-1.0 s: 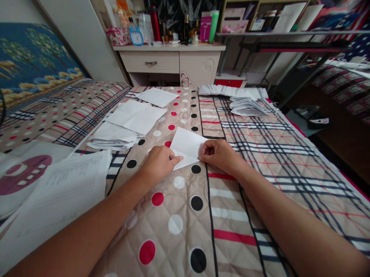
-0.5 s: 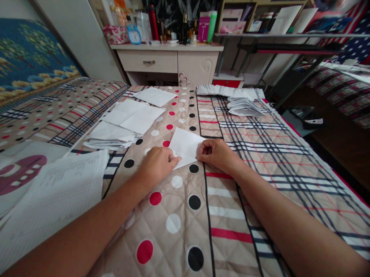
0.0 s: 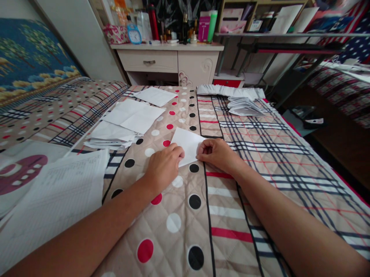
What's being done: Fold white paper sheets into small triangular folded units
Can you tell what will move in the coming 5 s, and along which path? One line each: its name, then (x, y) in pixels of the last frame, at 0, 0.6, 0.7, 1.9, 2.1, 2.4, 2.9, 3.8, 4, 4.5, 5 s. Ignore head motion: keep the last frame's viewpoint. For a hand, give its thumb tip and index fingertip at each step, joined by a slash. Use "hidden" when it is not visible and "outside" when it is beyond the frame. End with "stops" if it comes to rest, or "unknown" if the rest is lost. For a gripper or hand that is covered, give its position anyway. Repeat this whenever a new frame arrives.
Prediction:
left hand: (178, 157)/(181, 159) (189, 158)/(181, 157) (188, 157)/(181, 157) (168, 170)/(176, 157) (164, 151)/(172, 152) (171, 150)/(176, 154) (186, 162)/(188, 155) (186, 157)/(187, 159) (185, 156)/(184, 161) (180, 159)/(181, 162) (177, 157)/(184, 158)
right hand: (198, 157)/(199, 157) (197, 155)/(199, 156) (192, 154)/(198, 155) (200, 143)/(202, 133) (205, 145)/(204, 134) (204, 152)/(199, 151) (212, 152)/(201, 140) (199, 153)/(196, 155) (196, 148)/(196, 152) (197, 147)/(202, 156) (198, 150)/(199, 155)

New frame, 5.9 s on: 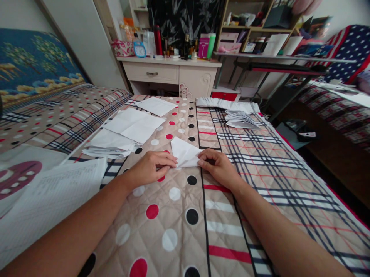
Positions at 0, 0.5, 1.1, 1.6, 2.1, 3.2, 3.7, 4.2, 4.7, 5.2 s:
left hand: (169, 167)/(179, 168) (166, 167)/(177, 172) (164, 167)/(176, 173) (165, 169)/(175, 174) (165, 167)/(175, 173) (168, 167)/(185, 162) (168, 167)/(185, 162) (168, 168)/(184, 162) (180, 170)/(186, 161) (167, 163)/(184, 165)
right hand: (199, 161)/(201, 166) (194, 157)/(199, 163) (191, 155)/(196, 156) (191, 155)/(196, 156) (192, 154)/(196, 156) (208, 145)/(204, 151) (201, 156)/(206, 161) (201, 160)/(205, 160) (206, 156)/(208, 154) (213, 164)/(215, 165)

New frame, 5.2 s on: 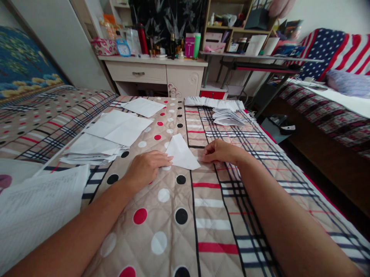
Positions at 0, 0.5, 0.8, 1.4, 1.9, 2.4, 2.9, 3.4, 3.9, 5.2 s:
folded white paper sheet: (181, 154) (182, 149) (178, 144) (176, 145) (175, 148) (171, 194) (176, 197) (176, 201) (175, 210) (173, 208)
left hand: (155, 165)/(172, 165) (159, 162)/(168, 164) (158, 170)/(171, 164) (160, 156)/(159, 157) (165, 154)/(160, 158) (157, 184)/(156, 175) (178, 179)/(180, 173) (171, 192)/(171, 188) (163, 238)/(172, 220) (163, 220)/(172, 213)
right hand: (201, 162)/(203, 163) (152, 190)/(159, 150) (158, 186)/(168, 151) (158, 186)/(167, 152) (177, 151)/(185, 135) (218, 162)/(193, 166) (184, 201)/(190, 196) (185, 201)/(190, 189) (193, 216)/(178, 213) (192, 230)/(181, 212)

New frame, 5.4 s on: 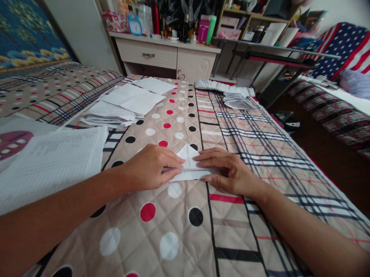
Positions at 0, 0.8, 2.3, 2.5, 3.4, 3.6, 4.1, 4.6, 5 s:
folded white paper sheet: (188, 165) (190, 166) (189, 165) (189, 165) (189, 164) (188, 163) (167, 114) (157, 121) (177, 136)
left hand: (180, 170)/(185, 171) (177, 174)/(186, 170) (179, 167)/(179, 154) (172, 169)/(175, 153) (173, 171)/(169, 165) (173, 172)/(165, 169) (172, 133)/(166, 140) (176, 140)/(176, 140) (167, 136)/(165, 131)
right hand: (205, 181)/(196, 168) (209, 170)/(203, 172) (203, 161)/(206, 161) (204, 161)/(207, 160) (208, 159)/(213, 159) (209, 156)/(214, 157) (204, 140)/(201, 142) (176, 138)/(178, 144) (199, 136)/(203, 141)

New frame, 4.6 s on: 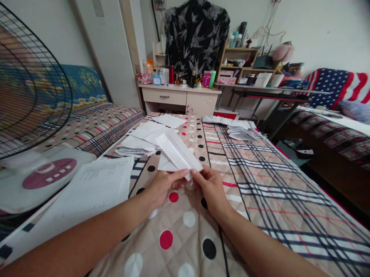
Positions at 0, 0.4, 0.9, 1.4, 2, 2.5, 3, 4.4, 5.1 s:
folded white paper sheet: (175, 155) (190, 167) (196, 168) (194, 170) (192, 170) (195, 171) (193, 178) (192, 173) (193, 168)
left hand: (190, 171)/(189, 170) (183, 167)/(180, 162) (186, 172)/(181, 155) (184, 169)/(178, 151) (184, 171)/(181, 158) (183, 166)/(173, 143) (192, 183)/(193, 173) (176, 175)/(181, 177) (184, 170)/(185, 175)
right hand: (191, 169)/(191, 173) (209, 167)/(213, 171) (212, 162)/(216, 165) (209, 167)/(213, 167) (212, 161)/(210, 161) (204, 171)/(210, 163) (193, 181)/(196, 169) (213, 181)/(207, 182) (205, 170)/(206, 177)

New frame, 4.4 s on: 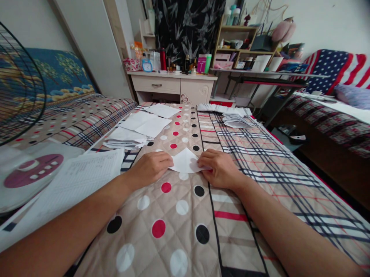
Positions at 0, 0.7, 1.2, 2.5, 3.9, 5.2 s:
left hand: (169, 166)/(174, 167) (177, 160)/(178, 165) (176, 157)/(173, 165) (171, 156)/(166, 162) stops
right hand: (207, 170)/(201, 171) (199, 159)/(200, 166) (199, 156)/(205, 164) (199, 163)/(206, 166) (202, 164)/(209, 167) (202, 165)/(209, 167)

